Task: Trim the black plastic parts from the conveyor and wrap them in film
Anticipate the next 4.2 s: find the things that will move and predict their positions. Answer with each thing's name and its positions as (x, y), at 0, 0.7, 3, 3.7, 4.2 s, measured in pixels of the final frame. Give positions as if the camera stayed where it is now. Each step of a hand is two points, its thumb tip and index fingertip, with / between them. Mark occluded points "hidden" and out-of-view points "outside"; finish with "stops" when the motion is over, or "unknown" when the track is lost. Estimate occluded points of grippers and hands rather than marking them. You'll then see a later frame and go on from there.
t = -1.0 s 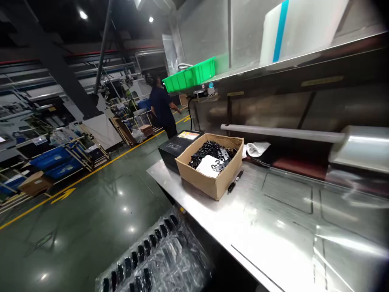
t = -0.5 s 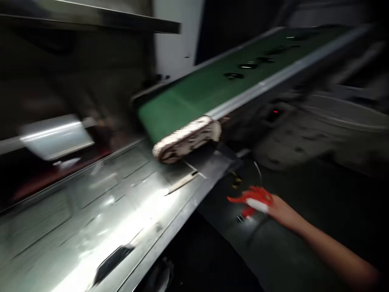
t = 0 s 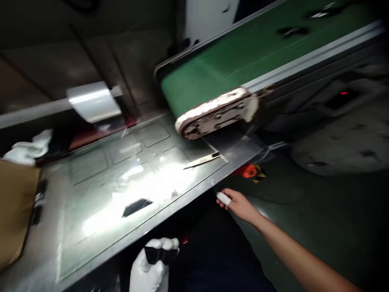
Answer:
beige utility knife: (202, 161) (202, 161) (154, 174) (140, 190) (181, 171)
black trapezoid plastic part: (161, 255) (139, 248) (132, 190) stops
left hand: (161, 253)/(158, 240) (137, 250)/(131, 232) (90, 218)/(97, 199) (113, 205)/(115, 203) (113, 208)/(113, 196)
right hand: (214, 190)/(215, 197) (147, 249)/(140, 252) (155, 180)/(148, 178) (153, 184)/(135, 191) (198, 162)/(178, 167)

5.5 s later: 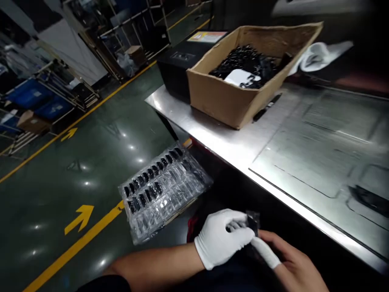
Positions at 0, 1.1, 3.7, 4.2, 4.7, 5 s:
left hand: (251, 231)/(252, 214) (175, 178)/(172, 181) unknown
right hand: (257, 247)/(250, 232) (270, 233)/(265, 233) unknown

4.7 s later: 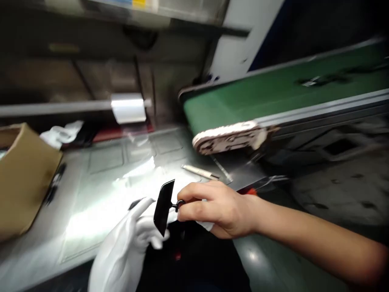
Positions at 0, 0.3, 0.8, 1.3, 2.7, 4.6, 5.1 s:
black trapezoid plastic part: (163, 208) (152, 247) (167, 240) (164, 245) (166, 240) outside outside
black plastic sprue: (179, 205) (166, 240) (179, 236) (177, 239) (178, 237) hidden hidden
left hand: (134, 220)/(159, 211) (143, 237)/(168, 234) (155, 239)/(176, 223) (153, 243)/(173, 226) (147, 241)/(172, 234) outside/(71, 291) unknown
right hand: (195, 214)/(180, 216) (179, 247)/(168, 252) (190, 249)/(181, 241) (183, 233)/(176, 239) (178, 243)/(168, 236) outside (134, 215)/(126, 213)

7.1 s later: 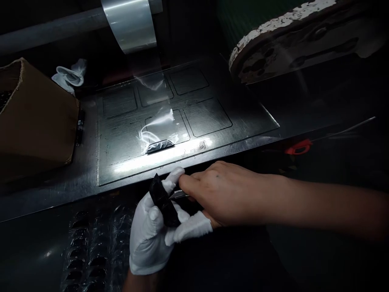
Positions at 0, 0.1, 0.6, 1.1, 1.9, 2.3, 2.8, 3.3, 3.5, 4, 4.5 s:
beige utility knife: (182, 194) (182, 194) (188, 199) (193, 174) (187, 172) (244, 120) (184, 184) (175, 188) (176, 189) (177, 188) (182, 192)
black trapezoid plastic part: (164, 201) (163, 201) (167, 198) (177, 199) (179, 201) (186, 206) (163, 195) (164, 198) (165, 199) (165, 197) (158, 191)
left hand: (153, 206)/(175, 178) (153, 206)/(175, 178) (161, 198)/(179, 178) (176, 201)/(183, 185) (180, 199)/(186, 187) (188, 197)/(197, 204) (159, 198)/(168, 180) (162, 202)/(168, 182) (164, 203)/(172, 181) (164, 199)/(172, 178) (158, 194)/(162, 177)
right hand: (184, 219)/(181, 189) (183, 218)/(179, 187) (187, 215)/(193, 197) (217, 172)/(184, 164) (211, 174)/(190, 169) (207, 175)/(213, 185) (206, 173)/(195, 177) (200, 178)/(190, 185) (200, 179)/(193, 187) (199, 180)/(188, 185) (203, 186)/(200, 192)

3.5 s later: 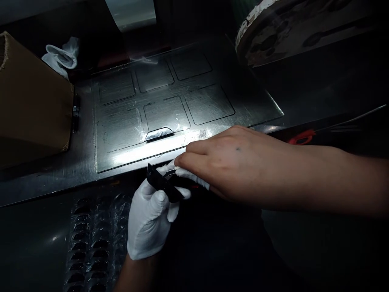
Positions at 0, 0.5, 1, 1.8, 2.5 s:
beige utility knife: (176, 170) (177, 171) (181, 176) stops
black trapezoid plastic part: (164, 184) (164, 182) (157, 176) (152, 175) (148, 185)
left hand: (164, 187)/(171, 167) (164, 183)/(171, 164) (157, 178)/(161, 163) (152, 176)/(154, 164) (157, 184)/(147, 170)
right hand: (200, 165)/(193, 173) (200, 166)/(188, 172) (203, 172)/(200, 178) (204, 174)/(198, 176) (205, 178)/(192, 174)

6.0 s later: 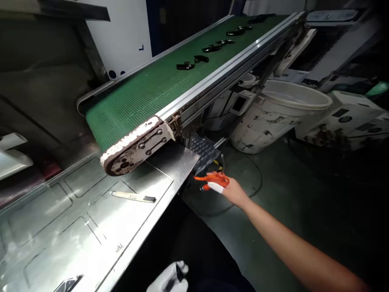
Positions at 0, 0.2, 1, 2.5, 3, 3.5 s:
orange air blow gun: (215, 179) (194, 180) (156, 215) hidden hidden hidden
black trapezoid plastic part: hidden hidden outside (40, 290) (50, 278) (50, 278)
right hand: (207, 185)/(205, 179) (188, 185)/(190, 185) outside (54, 265)/(61, 271) (88, 249)/(95, 245) (145, 196)/(134, 193)

